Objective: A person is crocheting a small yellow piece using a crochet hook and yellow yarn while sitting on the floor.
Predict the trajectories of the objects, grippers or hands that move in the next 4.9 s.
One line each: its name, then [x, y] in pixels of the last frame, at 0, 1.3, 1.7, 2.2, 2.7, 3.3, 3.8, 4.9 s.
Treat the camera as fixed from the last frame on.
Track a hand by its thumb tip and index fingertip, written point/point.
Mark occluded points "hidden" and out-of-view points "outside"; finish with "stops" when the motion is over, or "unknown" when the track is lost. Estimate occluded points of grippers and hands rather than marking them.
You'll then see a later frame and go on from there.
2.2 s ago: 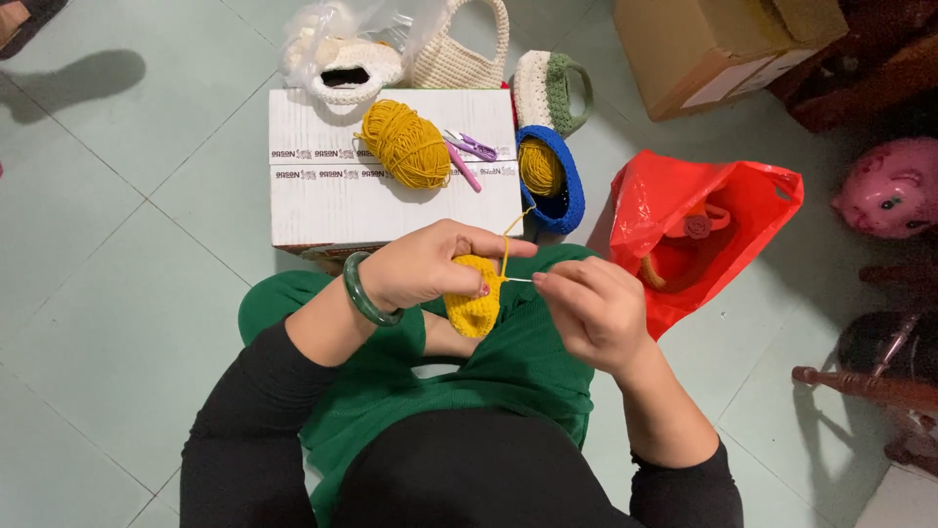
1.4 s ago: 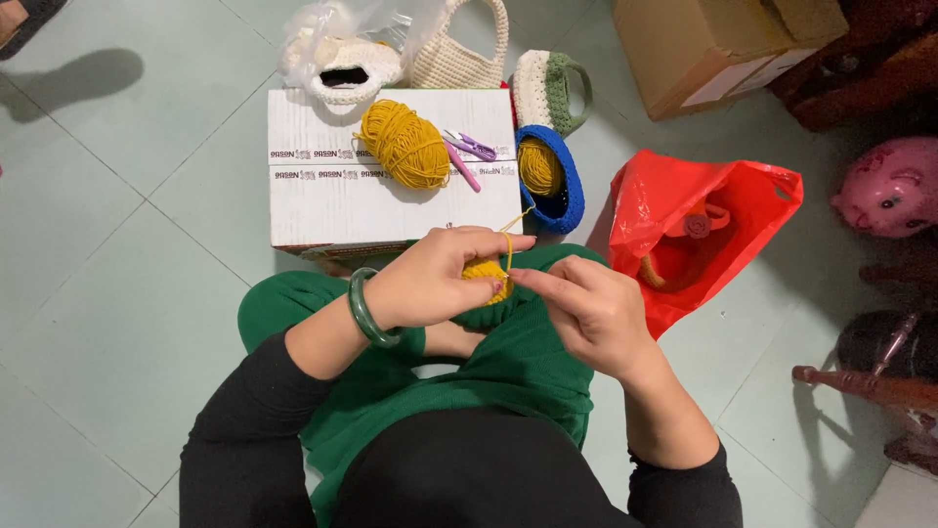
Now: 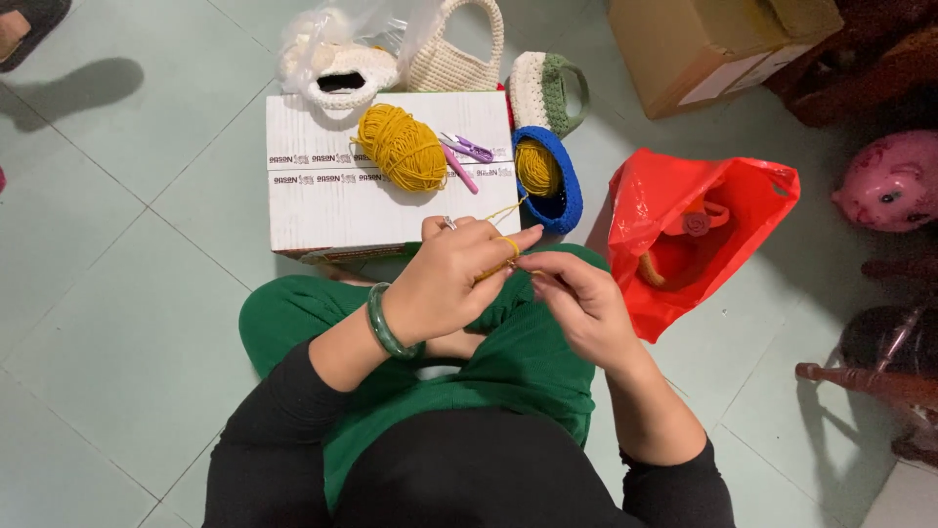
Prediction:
small yellow crochet piece: [494, 270] [492, 295] [500, 273] [515, 257] [517, 267] [467, 227] [465, 214] [463, 212]
yellow-handled crochet hook: hidden [539, 288] [538, 266] [531, 284] [538, 292] [523, 219] stops
left hand: [510, 269]/[521, 259] [497, 296]/[536, 249] [495, 293]/[526, 232] [507, 290]/[538, 256] [490, 285]/[551, 263] [450, 205]/[476, 140] [445, 159]/[483, 123] [456, 159]/[483, 134]
right hand: [539, 280]/[520, 264] [543, 291]/[528, 271] [539, 274]/[523, 248] [530, 271]/[528, 265] [524, 285]/[539, 270] [539, 240]/[487, 212] [533, 229]/[482, 180] [519, 217]/[491, 168]

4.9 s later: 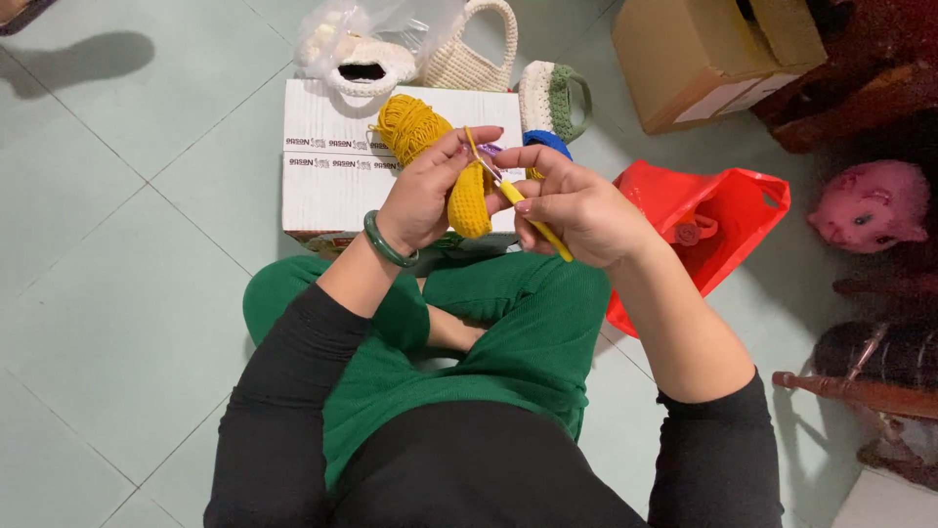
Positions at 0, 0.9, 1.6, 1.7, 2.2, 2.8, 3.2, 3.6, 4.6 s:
small yellow crochet piece: [469, 202] [503, 245] [497, 259] [502, 257] [498, 250] [512, 235] [510, 234] [503, 243] [500, 225]
yellow-handled crochet hook: [525, 207] [546, 250] hidden hidden hidden hidden hidden [538, 270] hidden
left hand: [465, 149]/[492, 128] [495, 251]/[523, 174] [483, 283]/[524, 197] [469, 289]/[515, 199] [515, 284]/[523, 194] [503, 262]/[528, 193] [493, 265]/[505, 188] [488, 271]/[511, 202] [496, 260]/[502, 201]
right hand: [526, 207]/[499, 159] [528, 259]/[516, 224] [528, 248]/[515, 229] [536, 250]/[524, 231] [534, 263]/[522, 241] [535, 275]/[526, 245] [529, 280]/[523, 251] [541, 269]/[510, 262] [530, 268]/[508, 249]

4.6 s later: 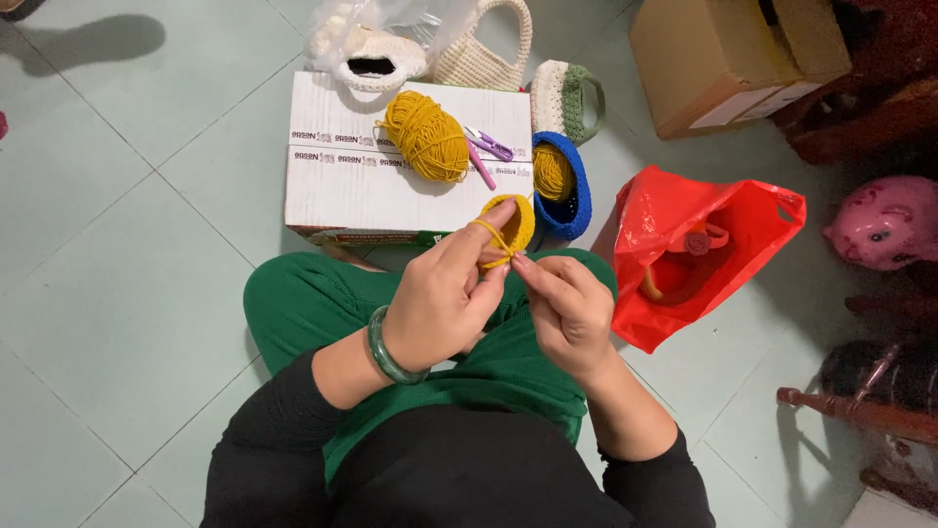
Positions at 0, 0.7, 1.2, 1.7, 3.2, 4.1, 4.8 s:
small yellow crochet piece: [507, 230] [507, 226] [516, 231] [509, 232] [506, 221] [530, 253] [524, 265]
left hand: [501, 266]/[510, 206] [504, 262]/[520, 203] [508, 272]/[513, 203] [509, 264]/[524, 209] [516, 260]/[543, 214] [509, 296]/[532, 210] [505, 301]/[533, 234]
right hand: [536, 273]/[514, 254] [532, 275]/[517, 253] [530, 278]/[522, 259] [549, 269]/[518, 250] [550, 277]/[526, 255] [535, 289]/[527, 274] [564, 286]/[527, 286]

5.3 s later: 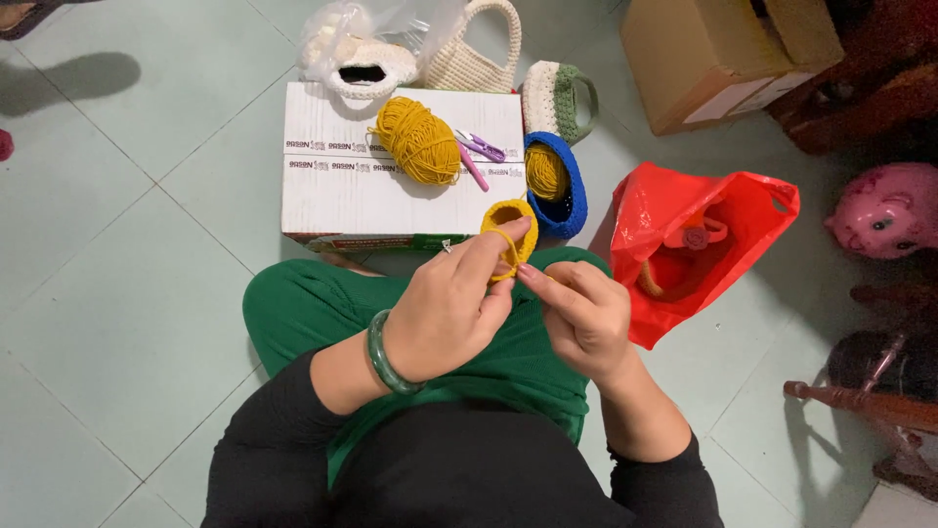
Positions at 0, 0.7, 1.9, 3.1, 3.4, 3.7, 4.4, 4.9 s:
small yellow crochet piece: [510, 236] [522, 240] [497, 284] [492, 311] [494, 310] [492, 312] [494, 311] [495, 321]
yellow-handled crochet hook: [543, 283] [532, 275] [537, 291] [511, 278] [512, 280] [511, 281] [514, 284] [515, 289]
left hand: [507, 276]/[523, 234] [513, 276]/[519, 212] [517, 297]/[538, 222] [497, 302]/[537, 241] [499, 302]/[540, 241] [496, 305]/[539, 244] [495, 310]/[545, 247] [497, 311]/[545, 257]
right hand: [548, 281]/[515, 264] [539, 276]/[538, 252] [539, 302]/[520, 277] [547, 299]/[511, 280] [541, 304]/[512, 285] [542, 305]/[512, 286] [536, 311]/[514, 293] [539, 316]/[518, 297]

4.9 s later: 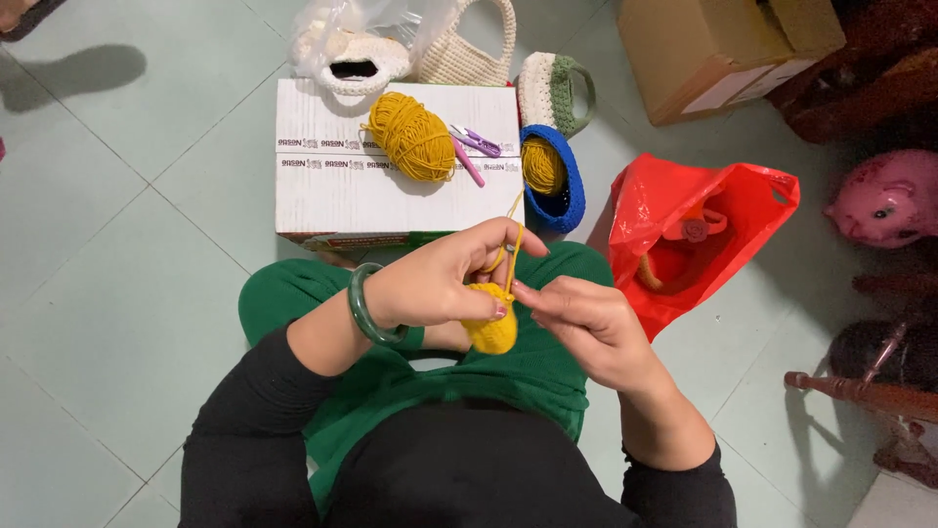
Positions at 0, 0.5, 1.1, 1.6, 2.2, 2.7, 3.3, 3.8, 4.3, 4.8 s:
small yellow crochet piece: [491, 320] [507, 263] [537, 250] [504, 296] [493, 332] [504, 284] [505, 252] [507, 219] [510, 249] [513, 251]
yellow-handled crochet hook: [511, 286] [541, 285] [537, 280] [533, 293] [532, 310] hidden hidden hidden [554, 282] [548, 282]
left hand: [493, 309]/[541, 253] [505, 281]/[538, 233] [523, 284]/[528, 206] [493, 296]/[533, 236] [477, 314]/[537, 276] [502, 303]/[530, 257] [496, 286]/[530, 251] [527, 251]/[538, 252] [506, 280]/[519, 229] [519, 279]/[532, 243]
right hand: [536, 313]/[514, 295] [541, 295]/[524, 265] [544, 282]/[546, 256] [534, 295]/[535, 282] [537, 308]/[536, 304] [535, 301]/[519, 288] [545, 295]/[519, 283] [541, 278]/[526, 274] [539, 276]/[539, 261] [546, 293]/[530, 267]

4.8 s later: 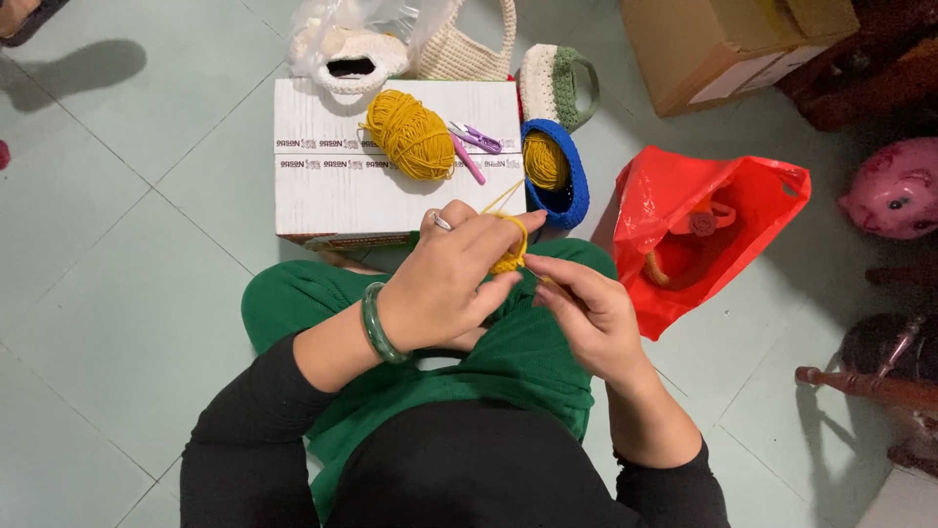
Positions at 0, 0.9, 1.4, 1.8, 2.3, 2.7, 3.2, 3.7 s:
small yellow crochet piece: [507, 248] [502, 309] [475, 327] [494, 309] [502, 279] [504, 238] [514, 246] [515, 252]
yellow-handled crochet hook: [544, 279] [529, 284] [524, 299] [532, 306] hidden hidden hidden [540, 274]
left hand: [514, 276]/[526, 240] [498, 297]/[540, 234] [480, 310]/[532, 266] [495, 310]/[538, 260] [495, 299]/[524, 263] [498, 286]/[526, 265] [521, 272]/[525, 219] [516, 281]/[543, 226]
right hand: [541, 290]/[526, 264] [529, 299]/[532, 286] [533, 301]/[522, 294] [544, 306]/[524, 285] [545, 306]/[521, 295] [551, 295]/[522, 284] [539, 276]/[534, 258] [553, 293]/[538, 267]

